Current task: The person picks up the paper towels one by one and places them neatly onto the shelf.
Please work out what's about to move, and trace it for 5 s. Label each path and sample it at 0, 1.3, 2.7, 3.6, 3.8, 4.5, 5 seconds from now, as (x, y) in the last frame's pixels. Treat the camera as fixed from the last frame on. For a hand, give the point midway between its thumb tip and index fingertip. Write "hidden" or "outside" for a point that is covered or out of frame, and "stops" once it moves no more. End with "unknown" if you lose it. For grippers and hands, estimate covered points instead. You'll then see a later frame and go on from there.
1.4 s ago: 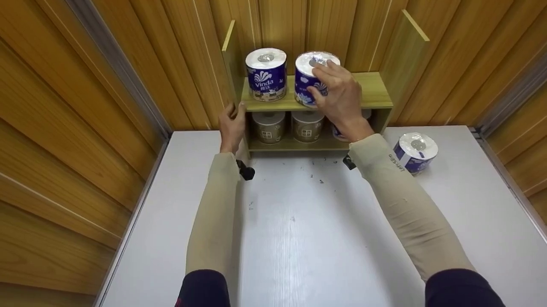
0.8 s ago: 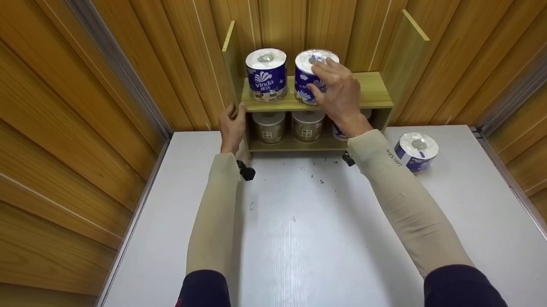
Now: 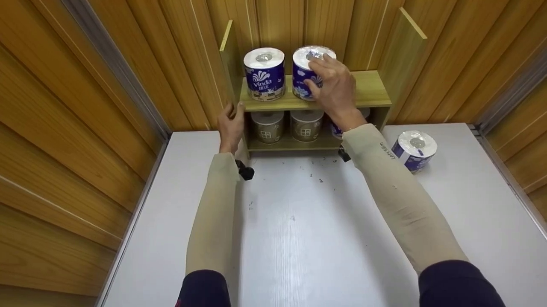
right hand: (310, 74) (311, 74) (341, 90) (381, 109) (391, 111) (407, 122) (417, 132)

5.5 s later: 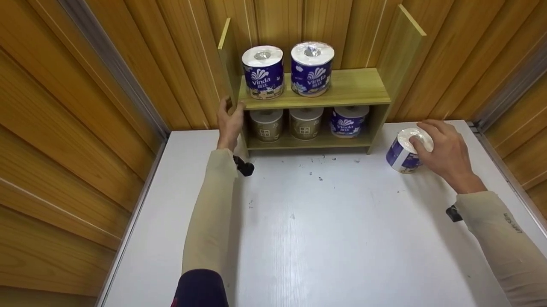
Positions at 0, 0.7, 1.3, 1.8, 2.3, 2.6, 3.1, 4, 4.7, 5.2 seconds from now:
right hand: (420, 135) (421, 141) (421, 146) (421, 148) (416, 153) (416, 154) (416, 155) (418, 153) stops

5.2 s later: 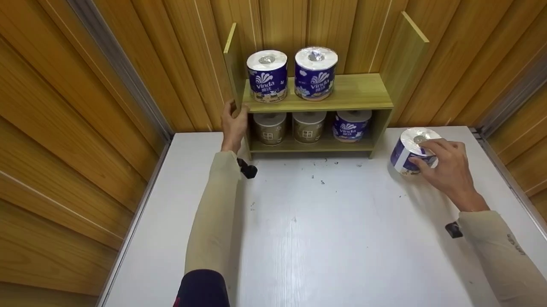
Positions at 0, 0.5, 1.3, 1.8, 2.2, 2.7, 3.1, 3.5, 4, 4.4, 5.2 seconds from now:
blue-wrapped Vinda paper roll: (415, 152) (416, 150) (413, 147) (410, 146) (408, 145) (406, 143) (404, 141) (400, 139) (395, 135) (392, 132) (390, 128)
right hand: (420, 156) (421, 155) (418, 152) (415, 151) (415, 149) (411, 147) (408, 145) (403, 142) (398, 137) (394, 134) (390, 129)

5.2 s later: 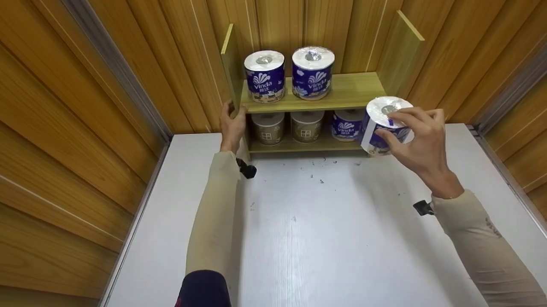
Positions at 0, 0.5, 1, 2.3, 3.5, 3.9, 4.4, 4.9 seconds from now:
blue-wrapped Vinda paper roll: (387, 126) (384, 123) (383, 117) (378, 106) (370, 99) (369, 96) (367, 91) (366, 89)
right hand: (387, 127) (385, 122) (384, 117) (378, 105) (369, 94) (368, 91) (367, 86) (365, 83)

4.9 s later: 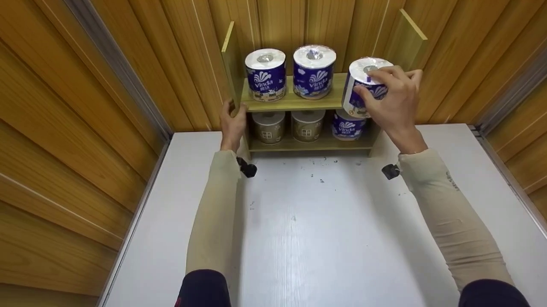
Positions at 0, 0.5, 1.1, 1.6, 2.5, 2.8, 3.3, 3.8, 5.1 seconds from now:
blue-wrapped Vinda paper roll: (368, 88) (367, 85) (366, 82) (366, 80) (366, 80) (366, 80) (366, 79) (366, 78) (365, 73)
right hand: (366, 82) (365, 78) (362, 74) (361, 72) (369, 78) (368, 78) (367, 77) (367, 76) (367, 70)

